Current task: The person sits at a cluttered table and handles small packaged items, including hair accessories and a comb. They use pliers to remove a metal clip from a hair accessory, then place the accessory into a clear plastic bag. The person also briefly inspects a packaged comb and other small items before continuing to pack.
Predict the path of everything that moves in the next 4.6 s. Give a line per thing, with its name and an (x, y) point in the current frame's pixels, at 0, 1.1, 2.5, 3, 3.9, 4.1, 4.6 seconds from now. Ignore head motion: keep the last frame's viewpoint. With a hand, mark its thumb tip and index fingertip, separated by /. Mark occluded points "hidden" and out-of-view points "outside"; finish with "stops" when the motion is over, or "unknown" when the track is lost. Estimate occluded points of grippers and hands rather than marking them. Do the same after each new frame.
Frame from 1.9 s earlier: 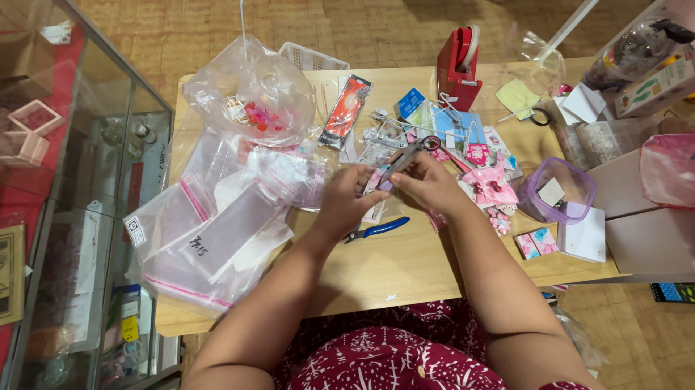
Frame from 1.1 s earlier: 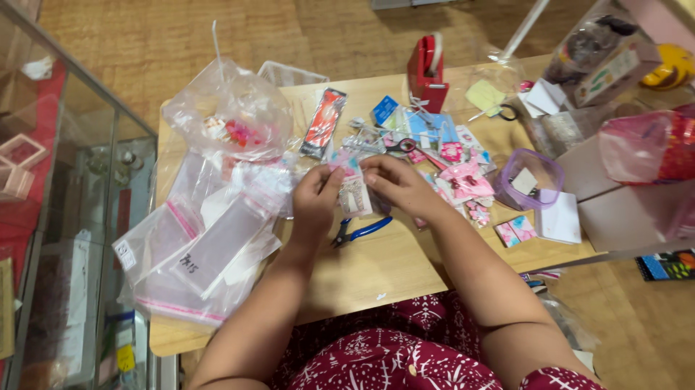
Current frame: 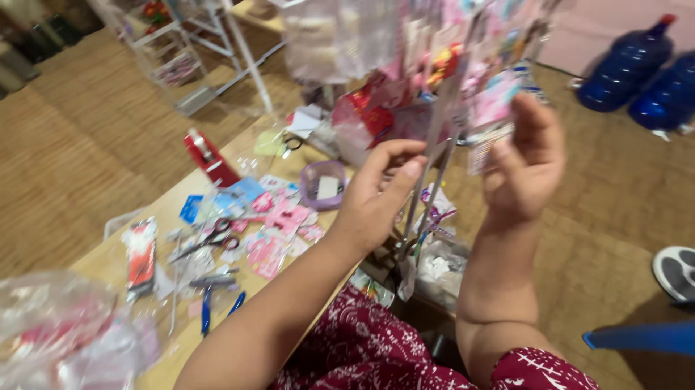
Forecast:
pearl hair clip packet with pink-blue header: (492, 121) (629, 37) hidden hidden hidden hidden hidden
left hand: (416, 168)/(422, 149) (522, 153)/(529, 125) (180, 296)/(184, 285) (177, 291)/(181, 280) (185, 290)/(179, 279) (177, 292)/(172, 280) (179, 292)/(174, 281)
right hand: (498, 143)/(529, 99) (650, 49)/outside (263, 215)/(263, 194) (256, 208)/(257, 201) (242, 292)/(225, 285) (240, 216)/(232, 202) (231, 233)/(227, 228)

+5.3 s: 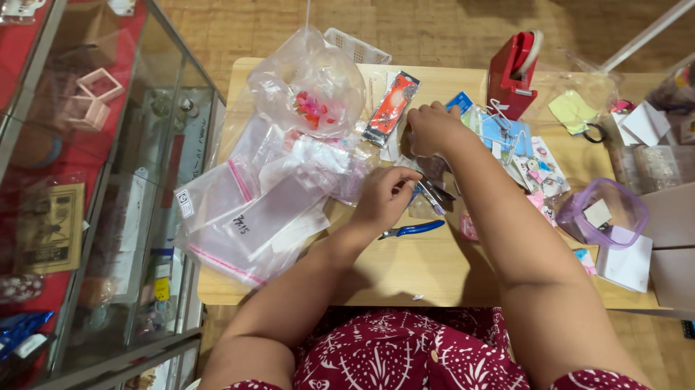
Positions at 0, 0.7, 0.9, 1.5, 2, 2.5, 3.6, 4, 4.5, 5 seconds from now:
packaged doll picture card: hidden hidden hidden (415, 138) (424, 132) (430, 153) (460, 167) (435, 175) (318, 181) (310, 183)
black-patterned white card in clear sleeve: (419, 160) (419, 160) (413, 167) (416, 148) (423, 145) (430, 194) stops
left hand: (412, 183)/(416, 176) (396, 174)/(400, 160) (397, 172)/(399, 160) (389, 167)/(386, 148) (400, 168)/(391, 156) (405, 174)/(407, 165) (418, 224)/(405, 211) (322, 190)/(319, 179) (271, 203)/(267, 188) (301, 218)/(277, 179)
right hand: (415, 141)/(412, 124) (423, 148)/(421, 140) (419, 158)/(425, 148) (432, 118)/(433, 112) (454, 119)/(461, 114) (479, 139)/(480, 125) (483, 178)/(484, 159) (457, 185)/(455, 170) (343, 181)/(342, 171) (330, 182)/(336, 176)

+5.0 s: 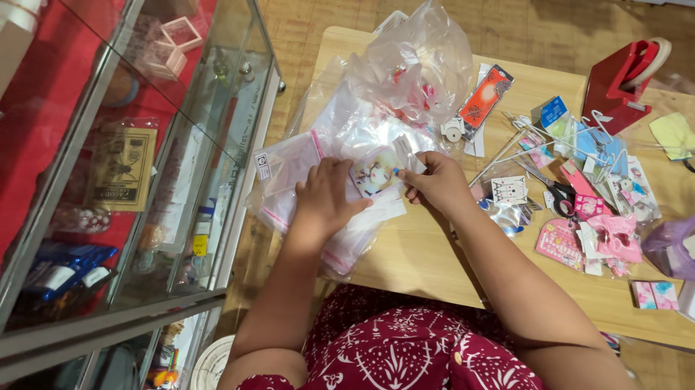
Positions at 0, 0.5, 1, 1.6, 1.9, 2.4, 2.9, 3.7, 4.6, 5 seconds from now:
packaged green comb and mirror: (561, 130) (561, 130) (561, 130) (561, 130) (561, 130) (559, 138) (603, 150) (518, 159) (520, 151) (542, 154)
packaged doll picture card: (382, 171) (485, 139) (584, 184) outside (687, 201) stops
metal display hooks: (508, 149) (500, 157) (491, 165) (495, 164) (493, 164) (496, 164) (502, 167) (512, 220) hidden hidden
left hand: (368, 206)/(349, 162) (393, 194)/(372, 153) (508, 215)/(503, 179) (505, 192)/(507, 172) (501, 193)/(503, 175) (499, 191)/(505, 177) (500, 189)/(506, 175) (517, 191)/(504, 170) (497, 185)/(505, 174) (505, 181)/(515, 176)
right hand: (402, 173)/(406, 168) (510, 148)/(507, 145) (628, 175)/(618, 167) outside (633, 138)/(639, 123) (554, 127)/(543, 119) (596, 114)/(591, 103) (513, 144)/(512, 133) (535, 208)/(522, 205) (515, 220)/(507, 205)

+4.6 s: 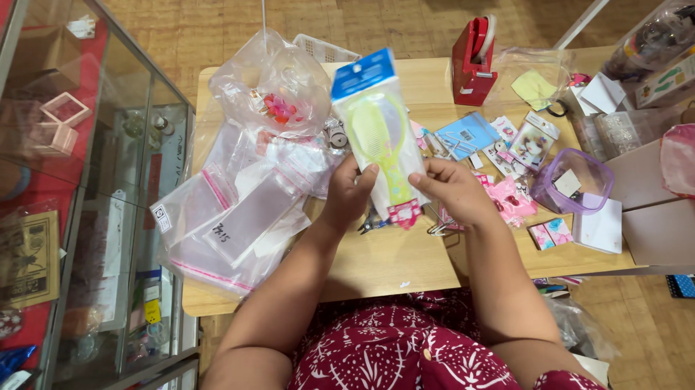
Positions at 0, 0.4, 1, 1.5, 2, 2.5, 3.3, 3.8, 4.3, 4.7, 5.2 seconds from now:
packaged green comb and mirror: (379, 132) (398, 130) (404, 132) (436, 115) (442, 112) (446, 110) (442, 113) (454, 110) (455, 113) (448, 111) (389, 176)
left hand: (374, 167)/(381, 156) (379, 162)/(389, 155) (378, 161)/(392, 157) (389, 172)/(393, 158) (385, 171)/(392, 158) (404, 189)/(404, 164) (405, 189)/(405, 163) (405, 187)/(401, 165) (406, 187)/(401, 164) (406, 187)/(402, 162) (402, 197)/(409, 160)
right hand: (414, 178)/(407, 179) (404, 194)/(397, 182) (411, 179)/(403, 171) (428, 164)/(424, 163) (431, 163)/(427, 162) (436, 162)/(430, 158) (445, 160)/(433, 154) (444, 166)/(437, 156) (443, 167)/(437, 156) (426, 172)/(433, 155) (419, 185)/(427, 171)

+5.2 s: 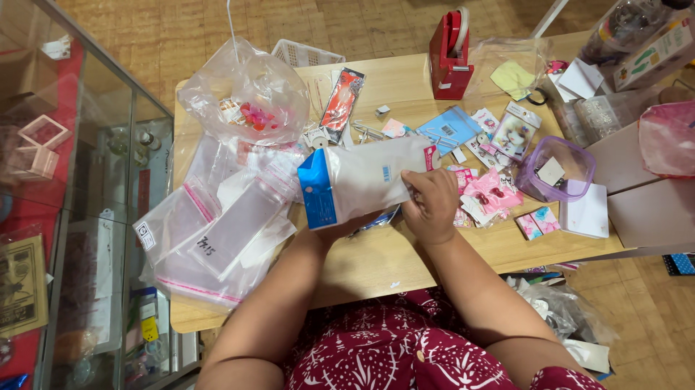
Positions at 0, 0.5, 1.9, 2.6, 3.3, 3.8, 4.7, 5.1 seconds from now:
packaged green comb and mirror: (366, 179) (422, 102) (511, 120) stops
pink flower hair clip packet: hidden hidden hidden (479, 204) (491, 199) (461, 188) (379, 166) (384, 162)
pink bow hair clips on white cards: (490, 195) (490, 195) (476, 191) (387, 153) (383, 167) (393, 178) (395, 180) (405, 178)
pink arched accessory card packet: hidden hidden (457, 204) (457, 204) (457, 204) (457, 204) (443, 198) (448, 214)
metal display hooks: hidden (396, 187) (418, 198) stops
left hand: (382, 198)/(387, 161) (380, 184)/(374, 144) (364, 170)/(365, 152) (368, 167)/(376, 150) (373, 173)/(373, 153) (387, 183)/(370, 150) (362, 162)/(370, 159) (364, 160)/(371, 164)
right hand: (399, 185)/(405, 171) (440, 150)/(443, 146) (486, 215)/(481, 180) (386, 196)/(384, 176) (484, 201)/(478, 185) (475, 177)/(467, 173) (445, 225)/(454, 173) (441, 228)/(457, 191)

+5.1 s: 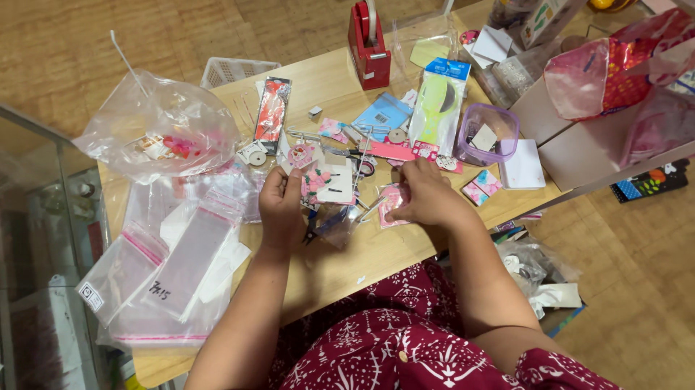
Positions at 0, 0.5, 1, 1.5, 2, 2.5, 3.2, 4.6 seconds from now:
blue-handled pliers: (323, 222) (323, 222) (323, 222) (323, 222) (308, 205) (349, 120) (326, 141) (385, 118)
pink flower hair clip packet: (311, 171) (310, 172) (245, 171) (247, 175) (249, 174) (255, 175) (283, 155) (272, 176)
pink bow hair clips on white cards: (335, 182) (334, 183) (315, 188) (344, 156) stops
pink arched accessory card packet: (394, 205) (454, 102) (405, 110) stops
left hand: (298, 171)/(307, 174) (299, 173)/(307, 180) (234, 174)/(250, 167) (236, 171)/(247, 165) (239, 171)/(247, 168) (250, 170)/(255, 159) (289, 174)/(255, 158) (271, 165)/(283, 166)
right hand: (392, 219)/(400, 181) (475, 89)/(485, 81) (324, 212)/(319, 161) (343, 177)/(336, 135) (323, 225)/(321, 211) (353, 78)/(333, 96) (310, 162)/(310, 144) (412, 78)/(392, 108)

